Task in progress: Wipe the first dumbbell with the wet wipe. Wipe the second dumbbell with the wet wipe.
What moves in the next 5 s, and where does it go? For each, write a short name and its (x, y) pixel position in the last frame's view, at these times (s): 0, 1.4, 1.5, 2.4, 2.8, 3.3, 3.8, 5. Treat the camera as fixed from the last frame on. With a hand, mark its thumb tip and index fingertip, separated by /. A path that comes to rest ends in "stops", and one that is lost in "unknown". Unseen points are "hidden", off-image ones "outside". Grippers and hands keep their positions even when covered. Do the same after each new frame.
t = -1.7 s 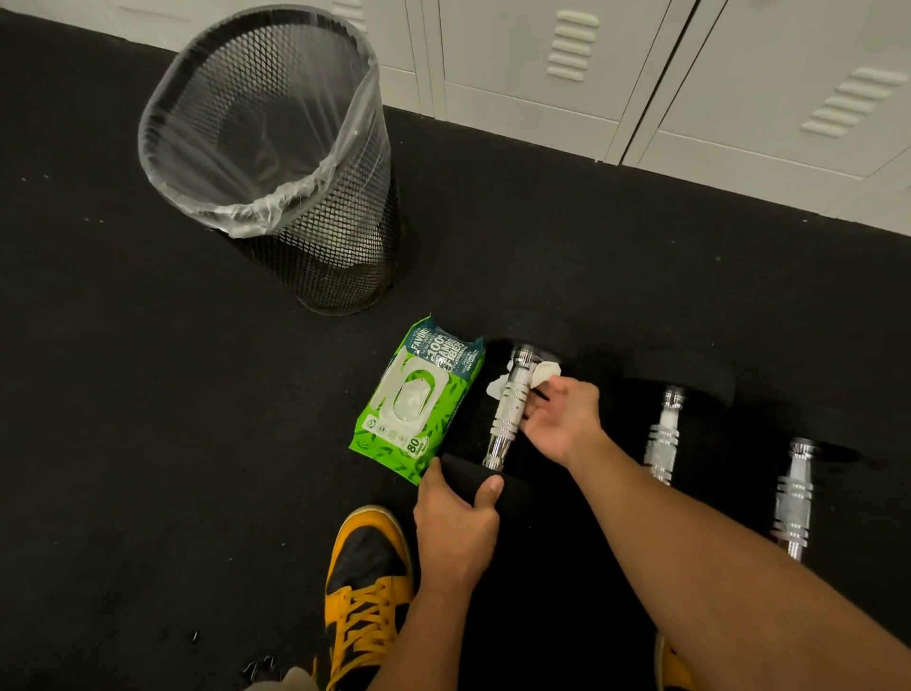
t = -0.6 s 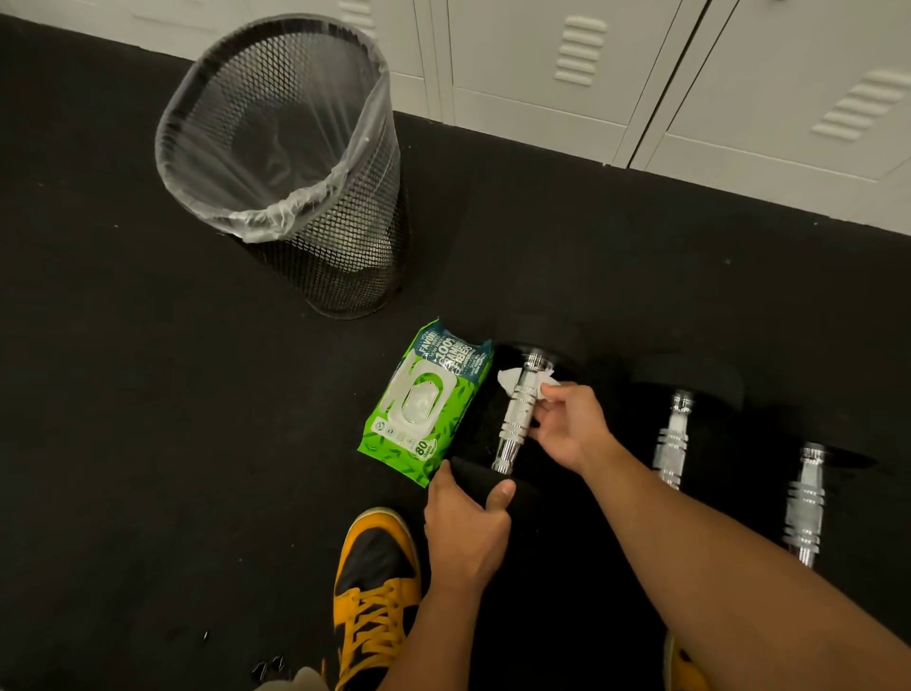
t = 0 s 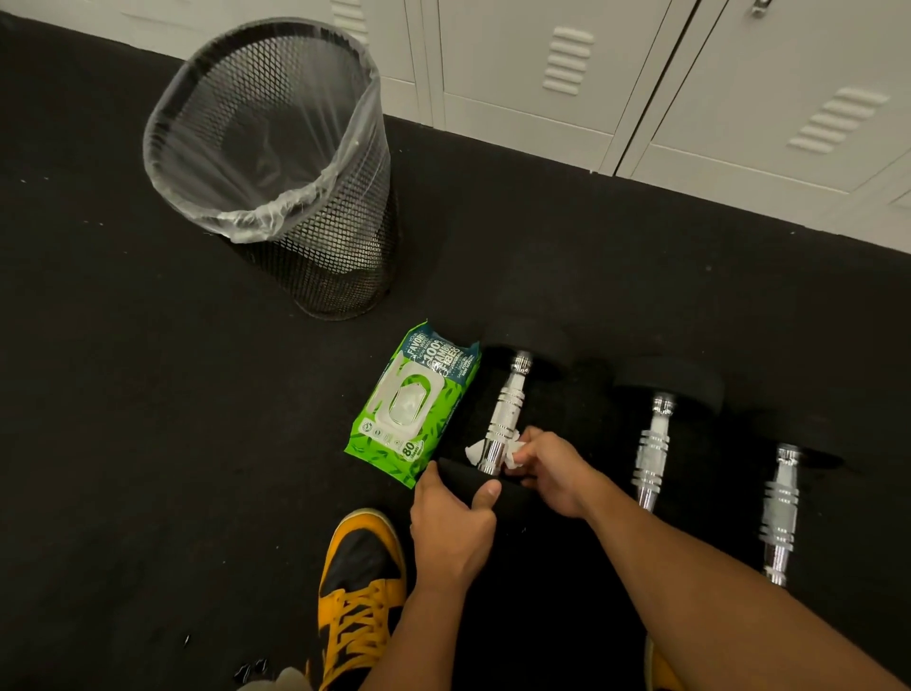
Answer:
white wet wipe: (492, 453) (495, 394) (500, 385) (501, 420) (493, 459) (596, 401) (737, 352) (654, 417)
left hand: (494, 478)/(431, 457) (518, 485)/(434, 460) (515, 485)/(433, 460) (511, 486)/(433, 462) (514, 486)/(434, 462) (568, 474)/(483, 427) (703, 507)/(598, 420) (701, 555)/(594, 479)
right hand: (514, 464)/(515, 449) (517, 390)/(504, 365) (530, 381)/(509, 354) (509, 416)/(504, 407) (497, 466)/(492, 452) (602, 398)/(593, 386) (754, 339)/(735, 325) (668, 459)/(669, 424)

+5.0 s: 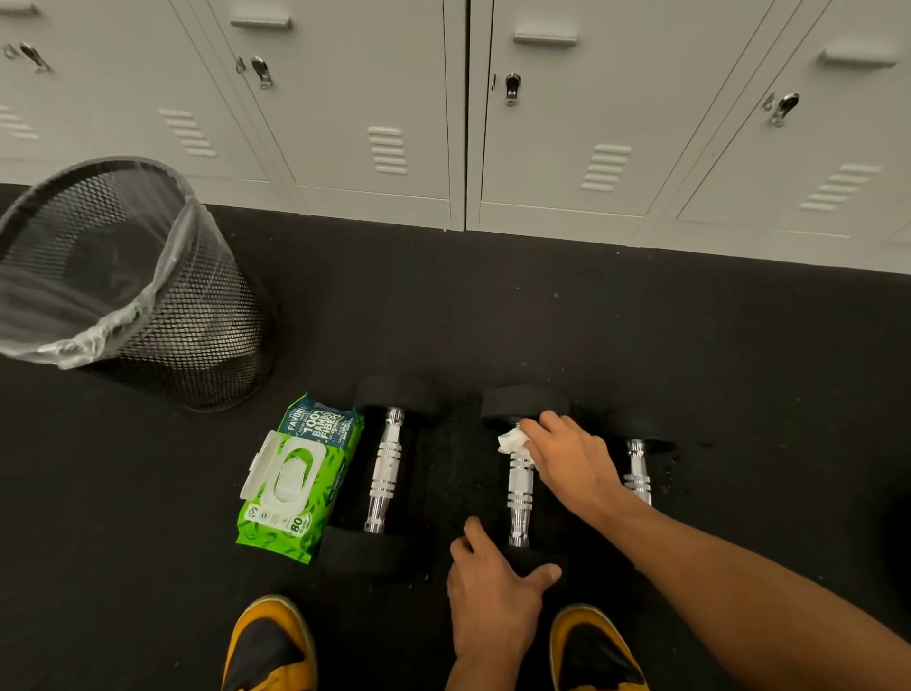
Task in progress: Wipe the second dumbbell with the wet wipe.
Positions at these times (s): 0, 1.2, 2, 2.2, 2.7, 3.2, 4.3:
white wet wipe: (512, 440) (501, 445) (503, 463) (504, 473) (500, 522) (497, 534) (507, 461)
left hand: (558, 560)/(467, 511) (548, 558)/(465, 511) (546, 557)/(461, 510) (547, 558)/(459, 508) (547, 558)/(451, 505) (544, 556)/(447, 504) (535, 553)/(448, 503)
right hand: (531, 476)/(526, 443) (513, 442)/(508, 424) (507, 454)/(498, 433) (508, 466)/(497, 443) (504, 514)/(492, 501) (503, 524)/(490, 519) (518, 454)/(505, 441)

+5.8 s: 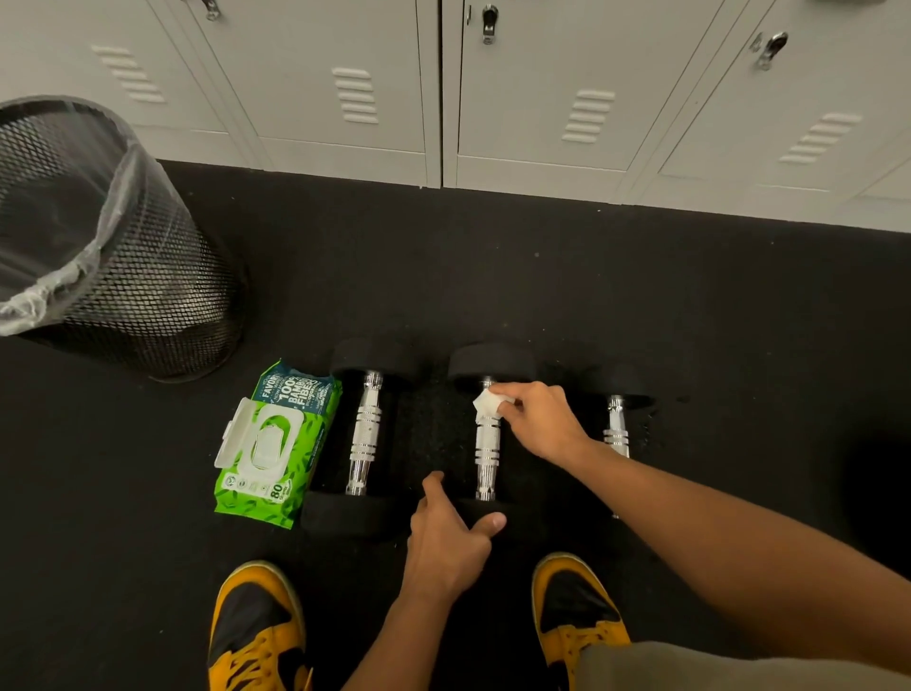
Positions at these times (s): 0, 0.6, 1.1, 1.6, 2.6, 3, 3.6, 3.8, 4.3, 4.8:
white wet wipe: (490, 403) (489, 465) (488, 487) (495, 406) (488, 489) (497, 432) (483, 410) (482, 427) (470, 479) (468, 485)
black dumbbell with chrome handle: (488, 440) (487, 436) (485, 436) (485, 438) (482, 436) (481, 437) (477, 438) (475, 437) (466, 434) (463, 434)
left hand: (501, 511)/(439, 468) (499, 513)/(442, 467) (496, 515)/(441, 469) (492, 512)/(444, 469) (487, 512)/(443, 469) (483, 507)/(442, 468) (472, 509)/(442, 476) (469, 509)/(440, 472) (451, 506)/(450, 480) (438, 504)/(460, 490)
right hand: (503, 404)/(492, 388) (501, 467)/(489, 452) (501, 489)/(491, 483) (506, 408)/(495, 393) (498, 494)/(492, 491) (511, 440)/(500, 429) (494, 416)/(488, 404) (495, 437)/(487, 422) (482, 484)/(474, 472) (473, 488)/(467, 481)

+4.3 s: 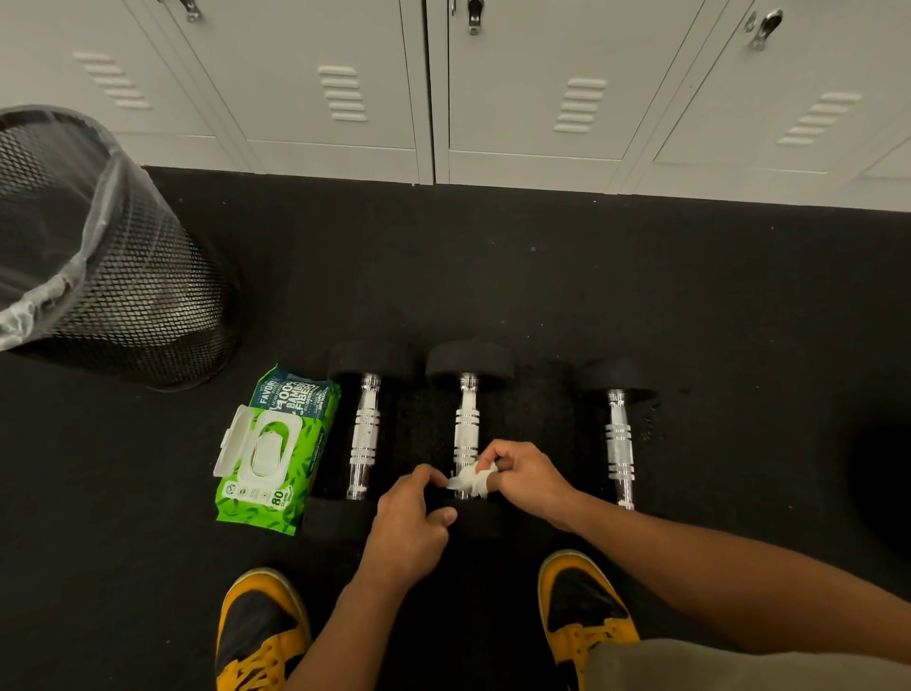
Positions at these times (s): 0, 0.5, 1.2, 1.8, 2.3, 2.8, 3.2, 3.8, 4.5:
white wet wipe: (471, 480) (470, 485) (471, 472) (473, 432) (478, 396) (470, 428) (473, 475) (487, 478) (482, 397)
left hand: (453, 508)/(451, 482) (440, 507)/(461, 492) (474, 513)/(466, 494) (477, 513)/(467, 494) (479, 517)/(473, 497) (475, 517)/(472, 501) (482, 517)/(473, 495) (518, 518)/(434, 474) (519, 515)/(444, 474)
right hand: (483, 484)/(476, 472) (475, 489)/(468, 482) (481, 471)/(474, 463) (487, 433)/(481, 423) (487, 402)/(486, 394) (487, 436)/(473, 417) (478, 477)/(467, 463) (500, 475)/(491, 461) (493, 421)/(473, 388)

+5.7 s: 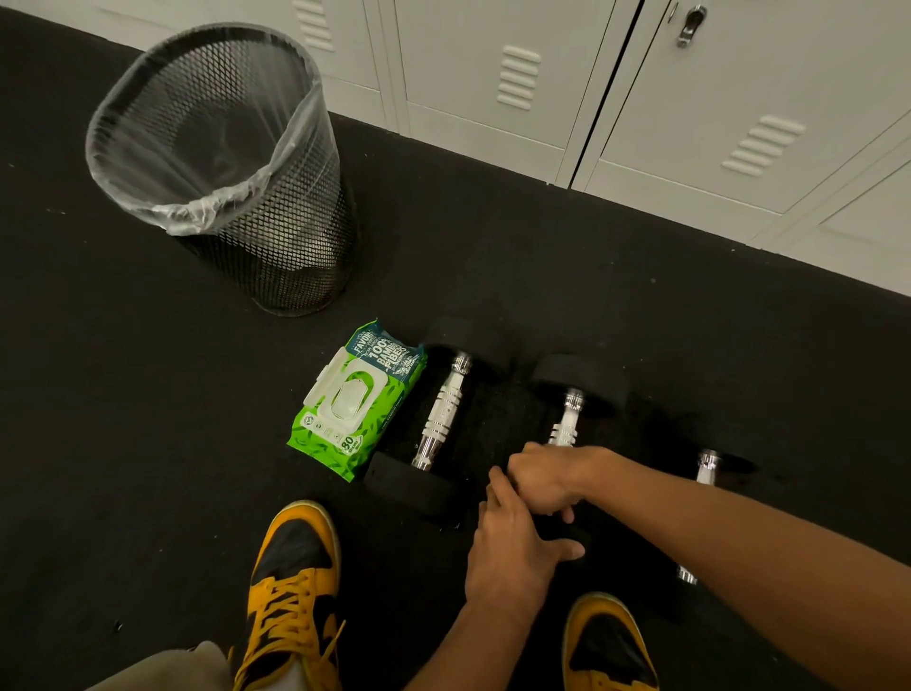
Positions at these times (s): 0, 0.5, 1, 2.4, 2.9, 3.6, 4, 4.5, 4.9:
white wet wipe: hidden hidden (528, 468) (522, 474) (539, 432) (567, 467) (577, 483) (566, 510) (512, 475)
left hand: (583, 547)/(498, 457) (581, 546)/(497, 454) (580, 546)/(497, 458) (562, 549)/(496, 458) (569, 547)/(492, 465) (567, 543)/(490, 460) (567, 543)/(489, 460) (567, 546)/(490, 455) (558, 536)/(487, 458)
right hand: (519, 495)/(538, 505) (524, 496)/(542, 497) (537, 472)/(527, 467) (524, 478)/(516, 471) (544, 428)/(539, 414) (534, 439)/(551, 451) (526, 462)/(543, 474) (509, 494)/(529, 503) (517, 465)/(497, 461)

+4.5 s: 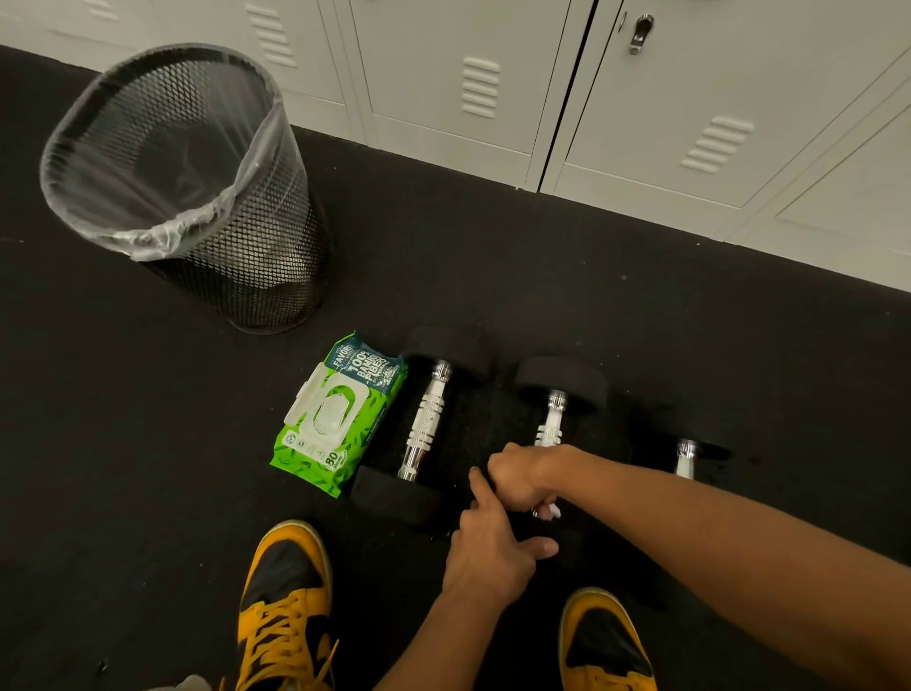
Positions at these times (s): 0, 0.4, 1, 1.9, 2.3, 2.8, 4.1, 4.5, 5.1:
white wet wipe: (552, 510) (499, 478) (443, 410) (424, 426) (458, 407) (503, 441) (536, 408) (530, 423) (519, 483)
left hand: (556, 545)/(475, 461) (546, 536)/(472, 464) (452, 487)/(354, 450) (452, 485)/(357, 451) (454, 485)/(358, 451) (455, 480)/(357, 448) (559, 545)/(504, 490) stops
right hand: (496, 498)/(516, 505) (502, 468)/(483, 466) (434, 413)/(432, 402) (421, 423)/(420, 415) (455, 409)/(450, 403) (493, 439)/(488, 426) (559, 440)/(543, 408) (556, 466)/(535, 441) (543, 500)/(522, 488)

